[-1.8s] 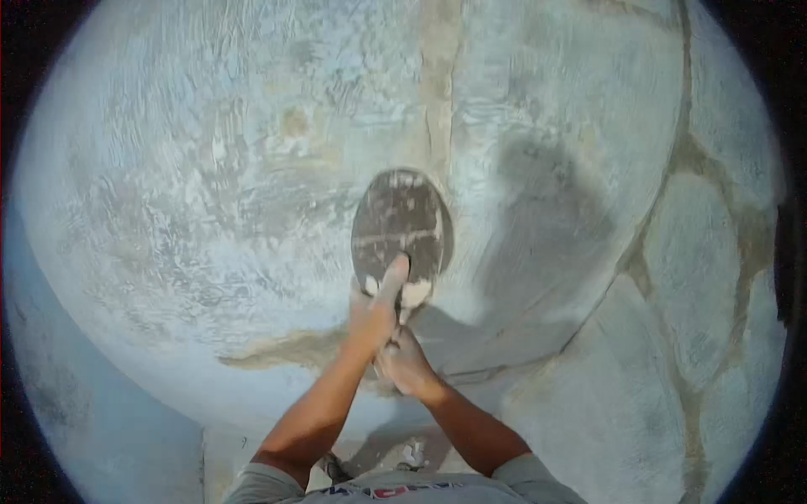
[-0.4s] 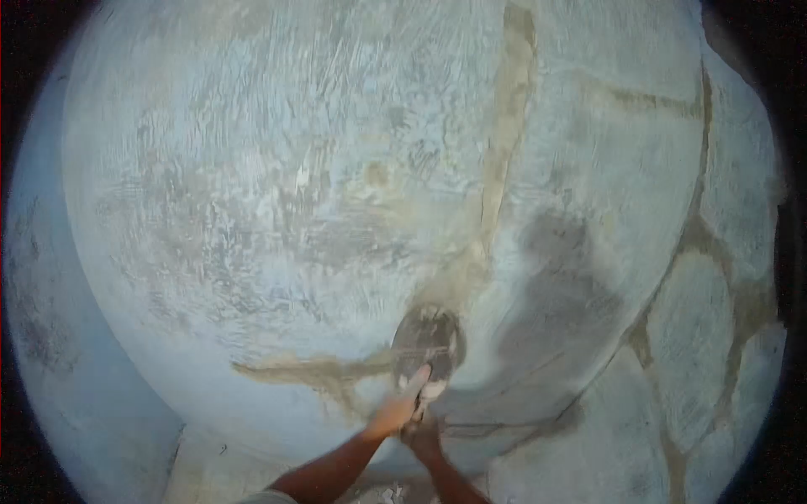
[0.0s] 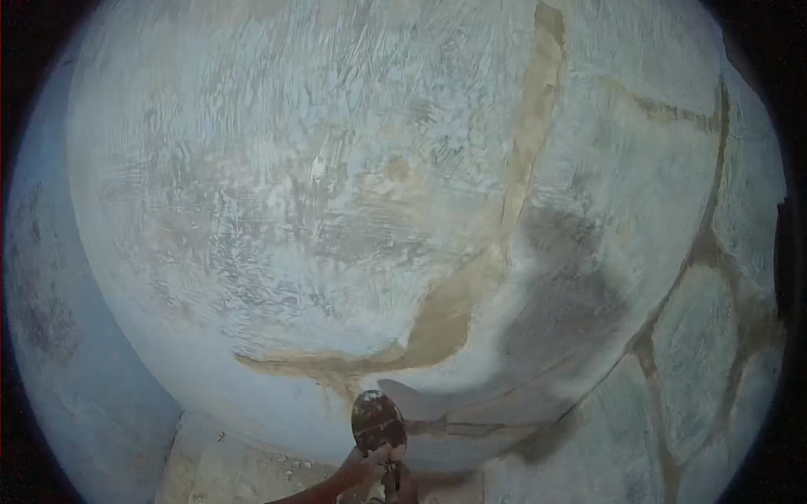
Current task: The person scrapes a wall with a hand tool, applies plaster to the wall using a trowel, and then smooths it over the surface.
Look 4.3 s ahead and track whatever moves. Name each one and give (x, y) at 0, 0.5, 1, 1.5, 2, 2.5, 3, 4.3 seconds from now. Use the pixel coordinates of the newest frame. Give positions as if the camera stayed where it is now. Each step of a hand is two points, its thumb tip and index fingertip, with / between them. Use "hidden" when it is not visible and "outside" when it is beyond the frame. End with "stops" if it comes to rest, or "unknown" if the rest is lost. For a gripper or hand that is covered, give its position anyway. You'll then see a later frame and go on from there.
oval-bladed metal trowel: (380, 432) (339, 432) (394, 290) (407, 282) (417, 245) (425, 230) (419, 269) (382, 244)
left hand: (386, 449)/(388, 444) (340, 446)/(344, 435) (387, 311)/(402, 306) (408, 284)/(414, 288) (418, 256)/(421, 259) (429, 249)/(436, 259) (417, 277)/(419, 274) (374, 260)/(381, 259)
right hand: (383, 473)/(391, 459) (345, 478)/(348, 463) (384, 375)/(396, 349) (398, 363)/(401, 342) (406, 338)/(410, 320) (405, 334)/(418, 308) (397, 356)/(413, 329) (363, 340)/(377, 316)

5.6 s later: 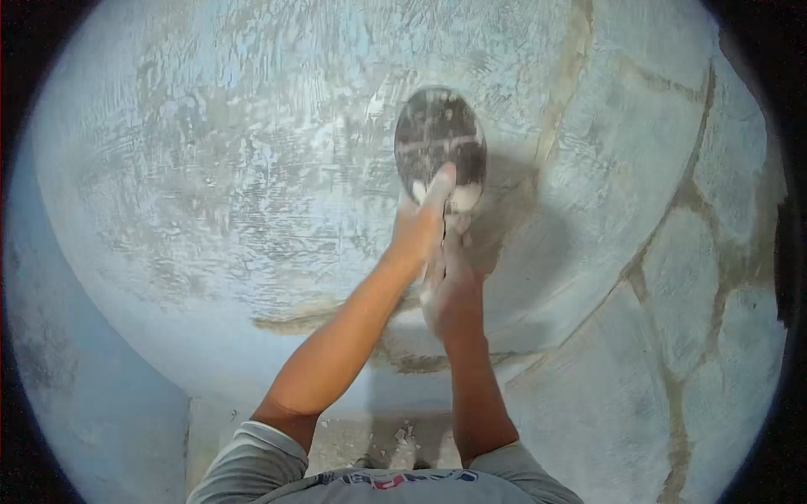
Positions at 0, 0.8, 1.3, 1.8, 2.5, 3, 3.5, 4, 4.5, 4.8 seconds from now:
oval-bladed metal trowel: (441, 163) (448, 150) (436, 182) (430, 203) (430, 177) (422, 206) (419, 167) (419, 152) (421, 188) (431, 134)
left hand: (449, 177)/(454, 183) (454, 166)/(457, 172) (444, 184)/(452, 195) (438, 203)/(447, 207) (435, 185)/(448, 197) (427, 197)/(440, 213) (424, 175)/(429, 187) (427, 165)/(427, 174) (432, 183)/(436, 196) (438, 145)/(444, 157)
right hand: (435, 261)/(449, 224) (442, 256)/(456, 217) (431, 271)/(453, 231) (425, 280)/(442, 245) (425, 267)/(438, 229) (416, 281)/(427, 245) (400, 266)/(414, 224) (403, 261)/(419, 217) (412, 276)/(426, 235) (418, 240)/(435, 197)

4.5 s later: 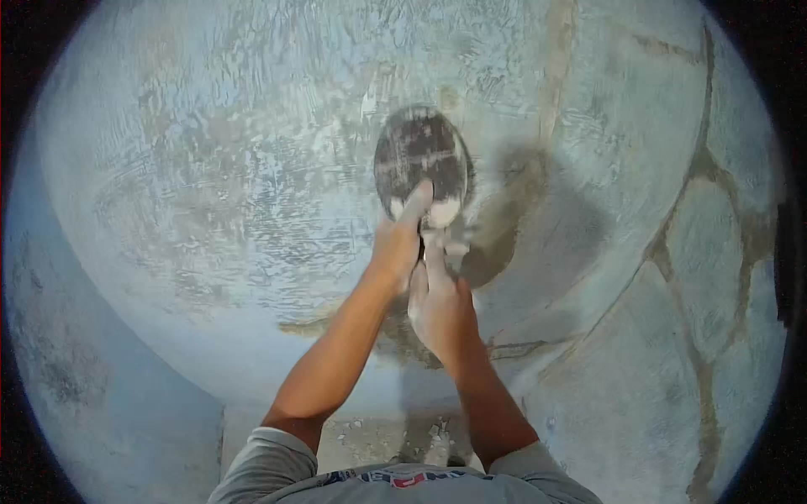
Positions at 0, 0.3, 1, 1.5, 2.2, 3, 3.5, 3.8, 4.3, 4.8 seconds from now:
oval-bladed metal trowel: (420, 179) (422, 124) (436, 135) (457, 193) (468, 190) (495, 188) (496, 161) (501, 158) (487, 123) (498, 146)
left hand: (427, 172)/(436, 185) (428, 134)/(439, 146) (444, 146)/(456, 158) (466, 200)/(468, 203) (477, 197)/(492, 213) (506, 191)/(512, 200) (504, 160)/(518, 175) (499, 154)/(521, 166) (494, 126)/(524, 140) (498, 145)/(527, 159)
right hand: (419, 268)/(430, 225) (421, 231)/(434, 187) (432, 243)/(442, 200) (452, 284)/(463, 251) (480, 274)/(482, 247) (503, 262)/(502, 237) (508, 238)/(509, 208) (522, 229)/(520, 202) (527, 214)/(524, 176) (532, 225)/(531, 189)

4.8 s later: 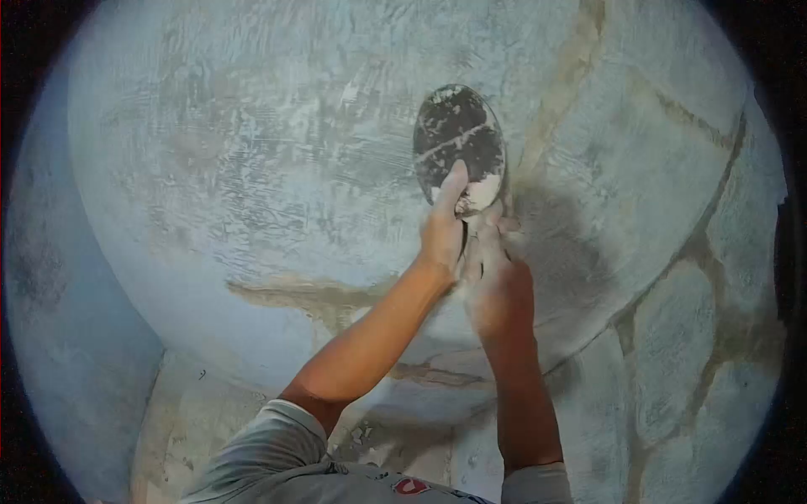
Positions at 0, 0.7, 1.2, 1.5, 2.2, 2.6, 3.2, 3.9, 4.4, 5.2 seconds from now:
oval-bladed metal trowel: (460, 163) (463, 162) (472, 158) (467, 147) (473, 132) (473, 140) (452, 202) (393, 395) (404, 393) (387, 341)
left hand: (457, 160)/(486, 182) (456, 158)/(482, 184) (472, 152)/(495, 171) (472, 145)/(499, 164) (472, 137)/(502, 151) (457, 131)/(485, 148) (448, 218)/(457, 230) (396, 414)/(398, 412) (412, 412)/(410, 407) (382, 346)/(383, 343)
right hand: (475, 253)/(485, 216) (469, 248)/(478, 212) (479, 246)/(491, 208) (476, 239)/(488, 194) (485, 227)/(497, 190) (484, 225)/(485, 189) (462, 278)/(463, 261) (390, 429)/(387, 424) (408, 441)/(402, 437) (385, 381)/(374, 388)

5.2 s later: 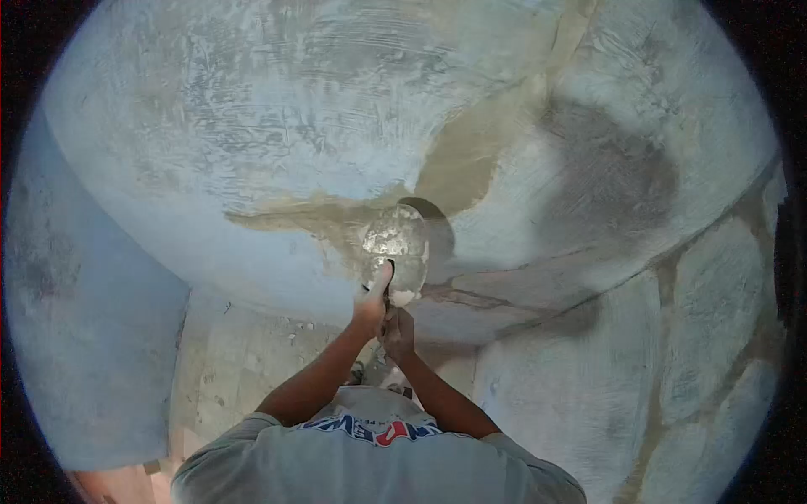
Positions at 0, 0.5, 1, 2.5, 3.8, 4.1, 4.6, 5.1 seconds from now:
oval-bladed metal trowel: (396, 263) (395, 256) (415, 258) (407, 251) (390, 249) (389, 256) (389, 261) (362, 294)
left hand: (387, 270)/(391, 266) (383, 255)/(386, 255) (409, 257)/(418, 258) (399, 248)/(401, 248) (389, 242)/(390, 245) (392, 247)/(390, 256) (398, 275)/(399, 275) (364, 322)/(365, 323)
right hand: (393, 311)/(382, 317) (387, 299)/(379, 300) (423, 303)/(421, 309) (402, 295)/(399, 297) (388, 295)/(394, 296) (381, 305)/(384, 302) (375, 309)/(375, 301) (368, 307)/(362, 297)

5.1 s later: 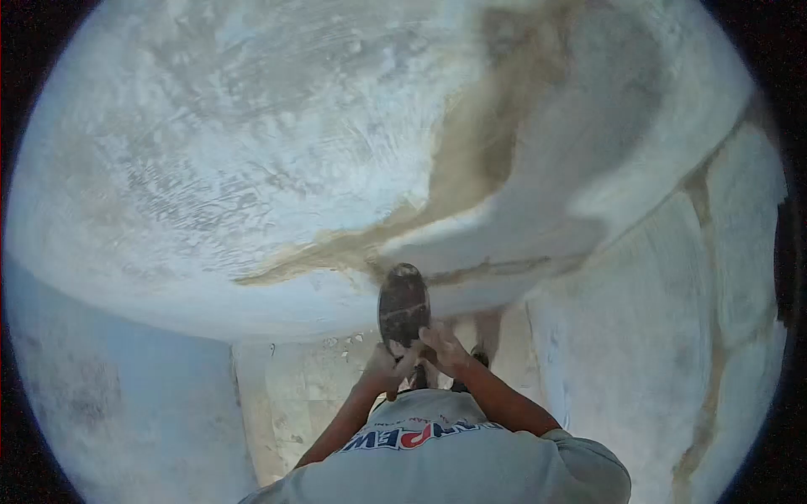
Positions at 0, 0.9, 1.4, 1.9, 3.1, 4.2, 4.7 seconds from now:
oval-bladed metal trowel: (405, 319) (407, 393) (347, 281) (367, 270) (346, 273) (354, 268) (335, 268)
left hand: (418, 348)/(418, 346) (362, 404)/(364, 416) (319, 300)/(316, 328) (324, 290)/(322, 314) (309, 287)/(291, 315) (315, 284)/(293, 313) (307, 292)/(288, 318)
right hand: (417, 333)/(406, 320) (365, 399)/(426, 385) (328, 279)/(361, 265) (353, 272)/(379, 250) (343, 278)/(367, 249) (348, 270)/(375, 242) (338, 276)/(356, 245)

